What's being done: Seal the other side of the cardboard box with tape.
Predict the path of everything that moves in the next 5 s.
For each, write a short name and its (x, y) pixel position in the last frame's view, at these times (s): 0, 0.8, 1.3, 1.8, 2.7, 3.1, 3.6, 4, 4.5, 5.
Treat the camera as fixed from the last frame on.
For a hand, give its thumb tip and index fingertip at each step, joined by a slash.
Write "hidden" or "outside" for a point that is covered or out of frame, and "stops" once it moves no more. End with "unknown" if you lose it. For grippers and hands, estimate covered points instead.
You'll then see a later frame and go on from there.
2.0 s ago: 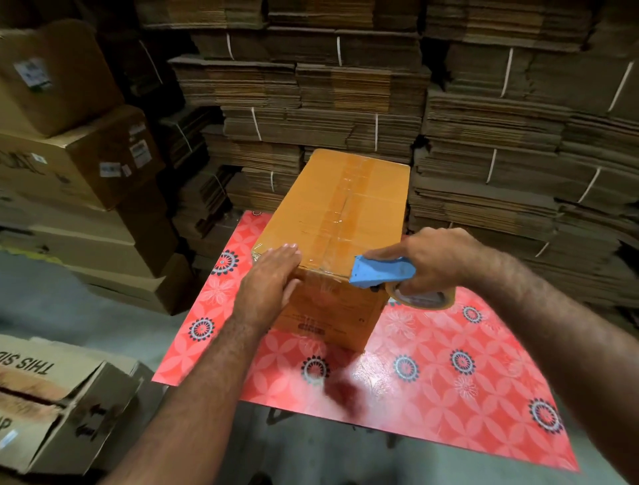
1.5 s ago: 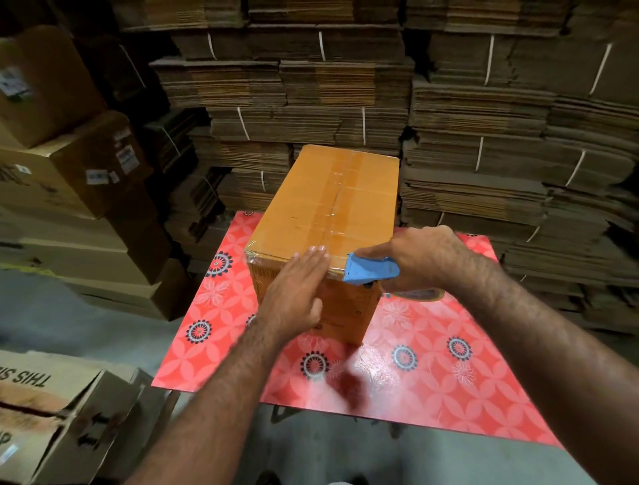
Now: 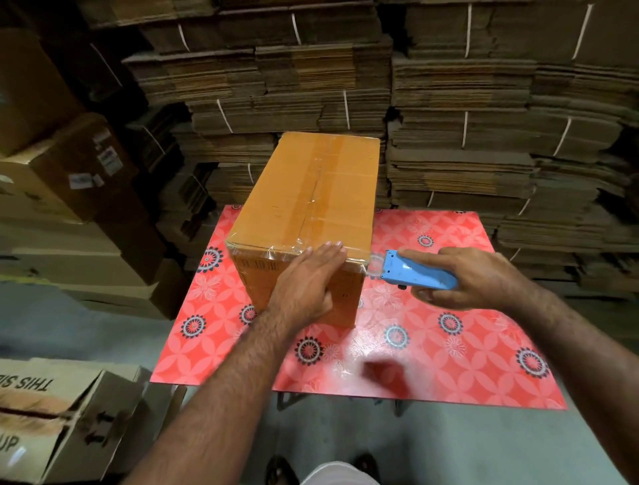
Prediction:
blue tape dispenser: (417, 273) (412, 282) (414, 293) (412, 301) (417, 327) stops
left hand: (321, 290)/(344, 243) (345, 287)/(371, 252) (348, 291)/(373, 255) (362, 284)/(383, 245) (332, 277)/(355, 231) (322, 286)/(338, 241) (309, 240)/(309, 225) (294, 251)/(302, 231) (296, 261)/(310, 234) (305, 259)/(321, 231)
right hand: (417, 289)/(403, 243) (403, 285)/(387, 250) (409, 307)/(423, 284) (407, 315)/(414, 307) (379, 248)/(379, 239) (358, 246)/(367, 222) (333, 245)/(344, 220) (339, 253)/(343, 225) (332, 254)/(331, 227) (359, 248)/(362, 225)

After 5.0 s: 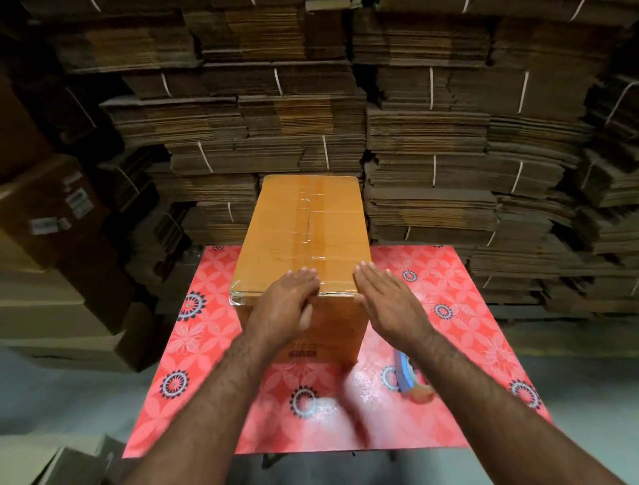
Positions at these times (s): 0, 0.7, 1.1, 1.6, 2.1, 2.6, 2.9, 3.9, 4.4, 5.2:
orange-brown cardboard box: (304, 260) (315, 255) (325, 259) (325, 261) (326, 261) (326, 261) (317, 259) (304, 258) stops
left hand: (304, 307)/(319, 278) (343, 323)/(363, 292) (347, 321)/(369, 290) (343, 316)/(366, 289) (344, 317)/(369, 284) (346, 319)/(368, 289) (343, 316)/(366, 286) (309, 317)/(326, 276) (278, 321)/(297, 274) (276, 323)/(296, 275)
right hand: (359, 294)/(359, 269) (369, 321)/(377, 281) (380, 327)/(384, 282) (375, 299)/(380, 294) (373, 298)/(384, 295) (377, 333)/(390, 282) (368, 313)/(383, 266) (355, 314)/(353, 281) (323, 322)/(323, 286) (366, 288)/(388, 265)

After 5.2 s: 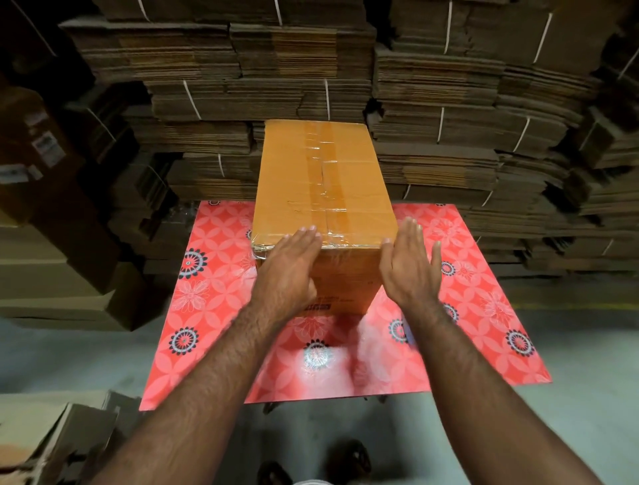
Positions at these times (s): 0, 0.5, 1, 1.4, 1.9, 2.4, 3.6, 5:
orange-brown cardboard box: (323, 210) (327, 209) (334, 211) (337, 208) (330, 210) (326, 208) (318, 206) (324, 204)
left hand: (299, 277)/(318, 228) (320, 237)/(308, 217) (308, 234)/(282, 222) (263, 212)/(234, 223) (230, 227)/(255, 231) (257, 246)/(245, 236) (290, 249)/(283, 225) (316, 238)/(244, 211)
right hand: (390, 241)/(411, 219) (357, 249)/(359, 224) (343, 249)/(341, 225) (343, 249)/(338, 226) (351, 261)/(336, 225) (348, 265)/(335, 226) (330, 241)/(336, 216) (361, 227)/(403, 217)

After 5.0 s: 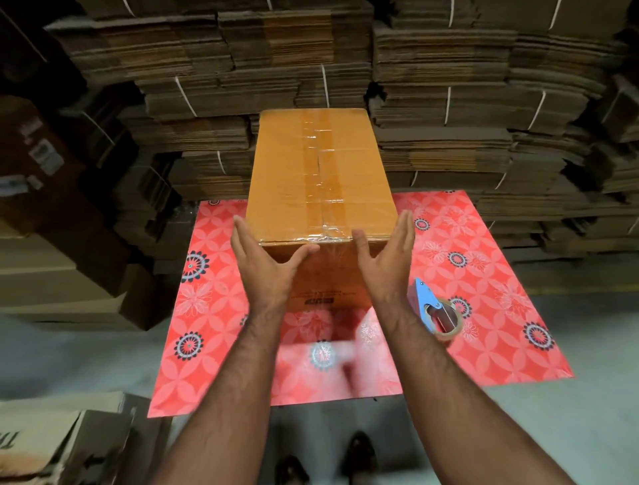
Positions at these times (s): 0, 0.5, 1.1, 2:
orange-brown cardboard box: (319, 205) (319, 203) (318, 198) (363, 239)
left hand: (313, 242)/(236, 217) (285, 241)/(251, 219) (296, 267)/(302, 227) (305, 274)/(289, 251)
right hand: (361, 227)/(406, 213) (366, 237)/(394, 213) (339, 252)/(334, 222) (422, 266)/(438, 241)

